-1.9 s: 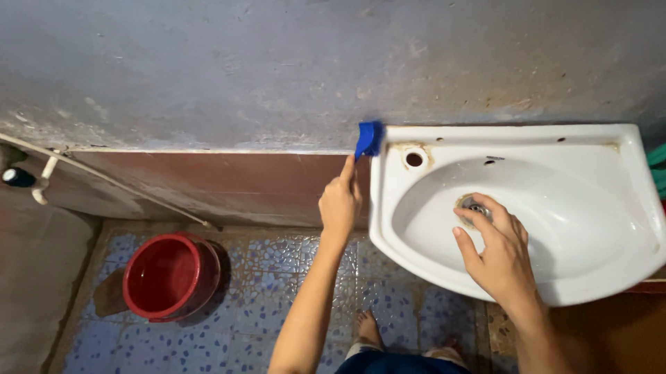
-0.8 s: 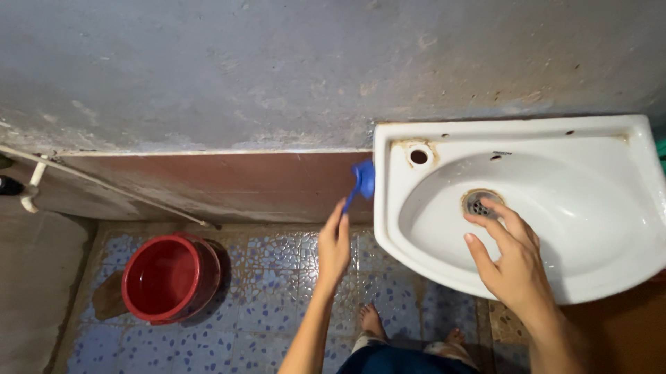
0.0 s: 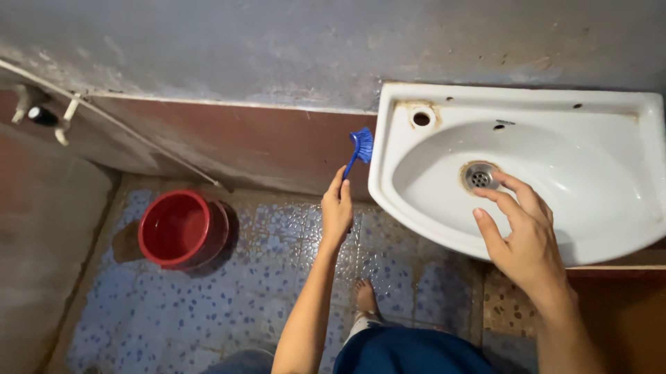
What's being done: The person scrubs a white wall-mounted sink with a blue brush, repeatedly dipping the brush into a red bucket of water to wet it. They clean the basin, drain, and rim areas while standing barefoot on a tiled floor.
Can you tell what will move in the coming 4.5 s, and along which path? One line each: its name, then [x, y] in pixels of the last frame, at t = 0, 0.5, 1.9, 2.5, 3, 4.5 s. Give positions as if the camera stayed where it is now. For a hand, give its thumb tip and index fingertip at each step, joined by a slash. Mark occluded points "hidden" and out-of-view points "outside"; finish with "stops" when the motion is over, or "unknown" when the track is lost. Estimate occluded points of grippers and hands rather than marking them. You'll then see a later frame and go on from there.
blue scrub brush: [355, 156] [378, 210] [538, 297] outside outside outside
left hand: [344, 183]/[342, 168] [383, 245]/[372, 225] [522, 310]/[507, 286] [506, 319]/[504, 302] [537, 332]/[540, 319] [531, 321]/[533, 308]
right hand: [479, 213]/[479, 192] [554, 273]/[550, 250] [590, 322]/[574, 307] outside outside/[652, 304] [662, 307]/[634, 318]

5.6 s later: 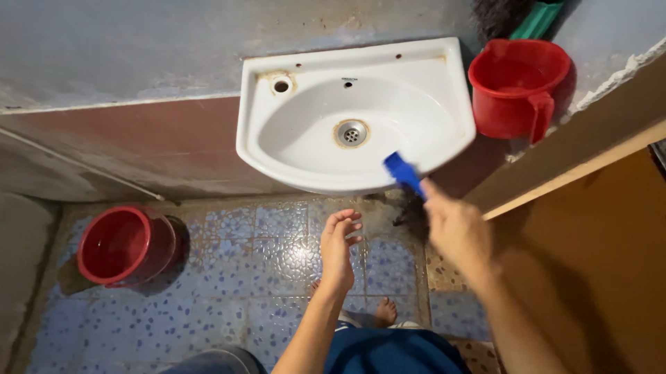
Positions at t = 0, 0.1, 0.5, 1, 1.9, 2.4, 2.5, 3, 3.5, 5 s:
blue scrub brush: [412, 182] [454, 152] [456, 136] [439, 148] [417, 157] [466, 146] [415, 165] [372, 175] [356, 174] [226, 122]
left hand: [348, 222]/[353, 213] [341, 217]/[346, 209] [322, 195]/[329, 187] [319, 183]/[327, 175] [325, 175]/[332, 169] [305, 179]/[310, 171] [307, 180]/[312, 172] [298, 184]/[302, 175] [258, 195]/[260, 185] [181, 182]/[188, 175]
right hand: [441, 205]/[435, 197] [467, 166]/[461, 164] [465, 148]/[461, 132] [451, 166]/[450, 148] [438, 175]/[435, 159] [461, 163]/[467, 145] [429, 185]/[431, 166] [400, 194]/[396, 176] [373, 194]/[368, 172] [241, 136]/[242, 124]

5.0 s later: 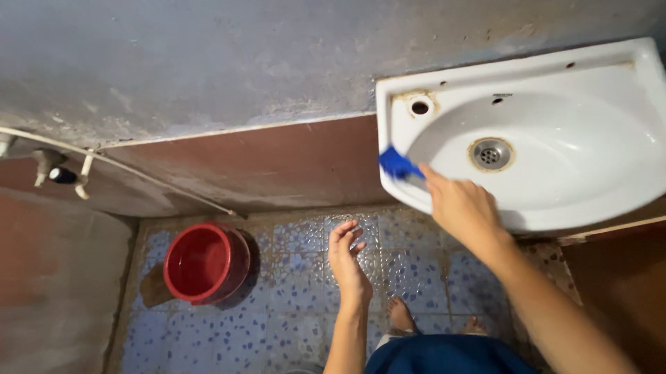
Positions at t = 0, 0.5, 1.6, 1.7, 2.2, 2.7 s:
blue scrub brush: [408, 168] [404, 116] [417, 164] [412, 140] [615, 202] outside
left hand: [347, 234]/[351, 224] [343, 214]/[348, 204] [355, 208]/[362, 197] [364, 208]/[371, 198] [409, 229]/[414, 219] [479, 238]/[479, 225]
right hand: [433, 187]/[425, 169] [421, 146]/[420, 123] [433, 184]/[431, 165] [423, 159]/[424, 139] [611, 236]/[610, 208] outside

